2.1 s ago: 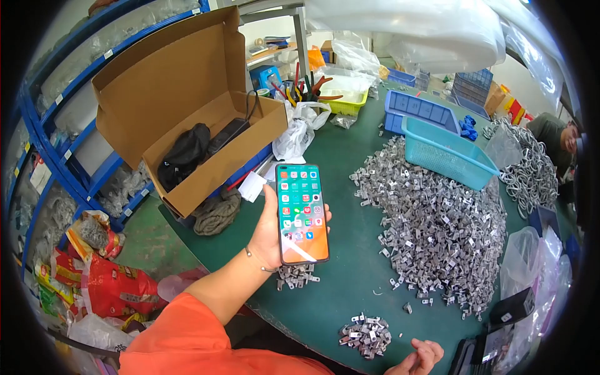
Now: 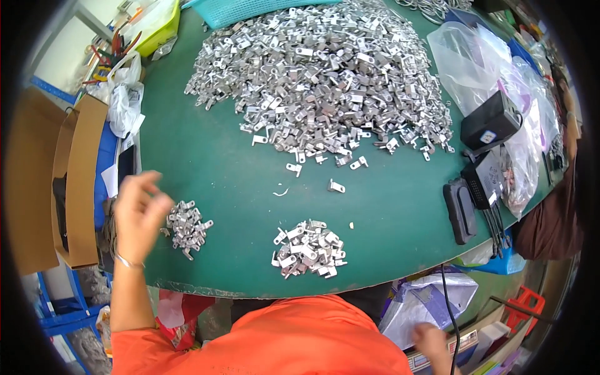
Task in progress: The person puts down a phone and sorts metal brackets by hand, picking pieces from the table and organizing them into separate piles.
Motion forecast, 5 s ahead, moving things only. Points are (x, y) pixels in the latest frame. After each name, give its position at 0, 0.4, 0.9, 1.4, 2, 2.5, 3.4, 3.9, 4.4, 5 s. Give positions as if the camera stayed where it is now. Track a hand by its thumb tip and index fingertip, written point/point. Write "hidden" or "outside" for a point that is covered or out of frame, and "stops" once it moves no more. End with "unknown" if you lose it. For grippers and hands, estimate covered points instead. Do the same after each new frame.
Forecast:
small metal bracket: (337, 187) (337, 187) (326, 197) (326, 228) (315, 230) (315, 233) hidden hidden hidden hidden
small metal bracket: (359, 163) (359, 163) (359, 163) (359, 163) (359, 163) (359, 163) (360, 166) (312, 219) (312, 216) (308, 229)
left hand: (169, 202)/(155, 175) (298, 270)/(295, 229) (312, 220)/(310, 186) (322, 235)/(322, 217) (307, 237)/(309, 219) (309, 243)/(312, 225) (310, 244)/(312, 240) (312, 228)/(310, 209) (311, 230)/(306, 221) (301, 232)/(295, 227)
right hand: (413, 333)/(417, 331) (354, 223)/(354, 209) (334, 209)/(337, 198) (338, 230)/(335, 223) (322, 234)/(325, 227) (325, 239)/(327, 232) (371, 173)/(374, 167) (329, 224)/(328, 216) (330, 218)/(325, 211) (312, 234)/(314, 224)

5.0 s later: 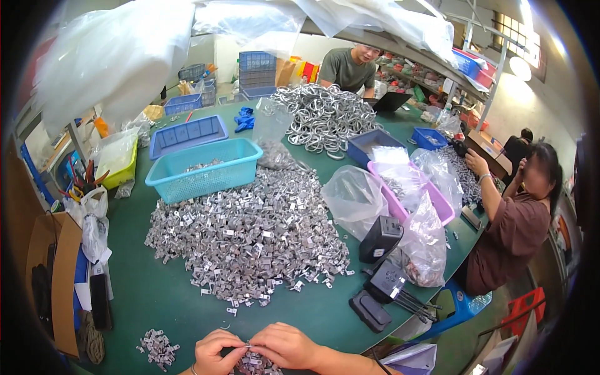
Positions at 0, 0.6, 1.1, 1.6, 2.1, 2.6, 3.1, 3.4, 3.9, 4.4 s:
small metal bracket: hidden hidden hidden hidden (273, 318) (275, 314) (274, 312) (277, 322) (273, 330) (272, 328)
left hand: (245, 348)/(240, 346) (244, 347)/(241, 347) (245, 347)/(241, 347) (243, 342)/(242, 341) outside unknown
right hand: (253, 349)/(253, 342) (253, 345)/(252, 341) (254, 347)/(254, 342) (256, 344)/(256, 340) (278, 319)/(280, 316) (282, 315)/(284, 314) (281, 310)/(284, 311) (286, 315)/(283, 318) (279, 323)/(278, 324) (277, 327)/(281, 327)

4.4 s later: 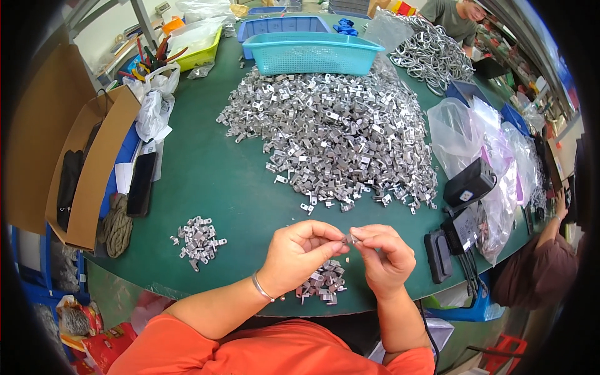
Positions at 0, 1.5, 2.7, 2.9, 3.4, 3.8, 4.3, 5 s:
small metal bracket: hidden hidden (343, 239) (342, 243) (209, 220) hidden hidden hidden
small metal bracket: (280, 179) (280, 179) (280, 179) (280, 179) (280, 179) (280, 179) (328, 236) hidden
left hand: (337, 244)/(338, 237) (304, 218)/(300, 209) (329, 237)/(337, 232) (334, 243)/(343, 229) (203, 222)/(201, 218) (261, 191)/(265, 181) (319, 242)/(320, 231) (524, 236)/(536, 213)
right hand: (354, 240)/(362, 240) (347, 243)/(350, 236) (349, 242)/(352, 240) (349, 245)/(347, 248) (358, 240)/(349, 245) (356, 240)/(349, 242) (342, 243)/(344, 226) (332, 246)/(331, 227)

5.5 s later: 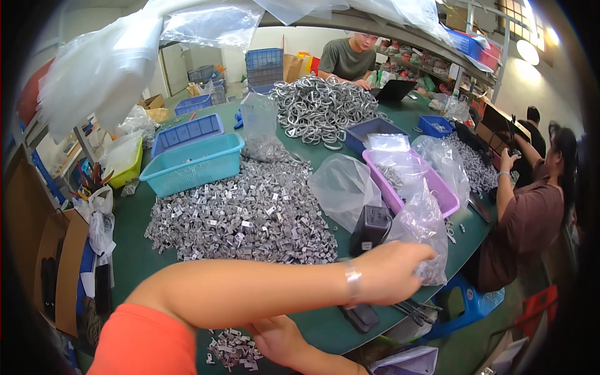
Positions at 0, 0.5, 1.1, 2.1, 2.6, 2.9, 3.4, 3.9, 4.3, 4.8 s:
left hand: (412, 277)/(428, 258) (234, 342)/(232, 324) (234, 331)/(235, 319) (238, 338)/(236, 330) (154, 313)/(153, 310) (210, 278)/(205, 266) (212, 297)/(204, 287) (234, 321)/(229, 315) (234, 310)/(240, 313) (234, 314)/(241, 316)
right hand: (248, 327)/(244, 311) (240, 326)/(239, 321) (244, 328)/(244, 319) (248, 330)/(241, 328) (253, 327)/(244, 322) (251, 323)/(245, 321) (243, 329)/(238, 324) (240, 324)/(235, 313) (248, 323)/(246, 315) (248, 327)/(246, 319)

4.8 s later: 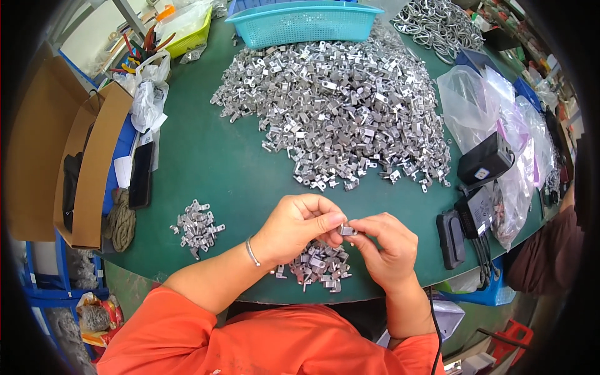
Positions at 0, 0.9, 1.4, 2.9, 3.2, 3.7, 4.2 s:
small metal bracket: (347, 230) (362, 243) outside hidden hidden hidden hidden
small metal bracket: hidden hidden hidden (351, 220) (354, 225) (358, 223) (343, 232)
left hand: (338, 214)/(341, 219) (352, 239)/(354, 235) outside (340, 204)/(344, 208) (340, 209)/(346, 215) (346, 220)/(351, 215) (332, 242)/(338, 225)
right hand: (348, 235)/(354, 225) (352, 250)/(348, 251) (348, 236)/(344, 229) (359, 222)/(363, 213) (358, 228)/(364, 219) (360, 228)/(365, 222) (353, 234)/(354, 229)

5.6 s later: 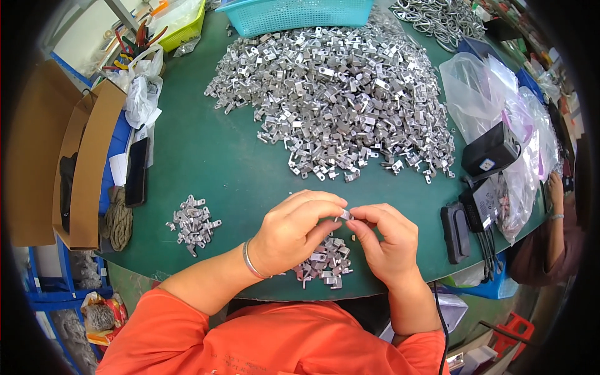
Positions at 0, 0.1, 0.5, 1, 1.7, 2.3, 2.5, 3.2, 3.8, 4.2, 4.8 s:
small metal bracket: (344, 216) (343, 216) (345, 219) (343, 224) (339, 227) (341, 219) (342, 219) (204, 202) hidden hidden hidden
left hand: (336, 220)/(340, 207) (335, 221)/(337, 199) (338, 231)/(338, 209) (336, 234)/(339, 215) (338, 233)/(342, 216) (337, 228)/(336, 195) (334, 231)/(335, 196) (197, 198)/(197, 193) (298, 171)/(297, 159) (299, 190)/(296, 182) (324, 209)/(333, 214)
right hand: (348, 222)/(354, 213) (350, 223)/(354, 215) (351, 224)/(356, 216) (351, 225)/(353, 217) (347, 232)/(351, 224) (349, 224)/(353, 213) (350, 225)/(353, 215) (361, 225)/(361, 219) (357, 219)/(359, 214) (351, 225)/(353, 218) (346, 225)/(350, 216)

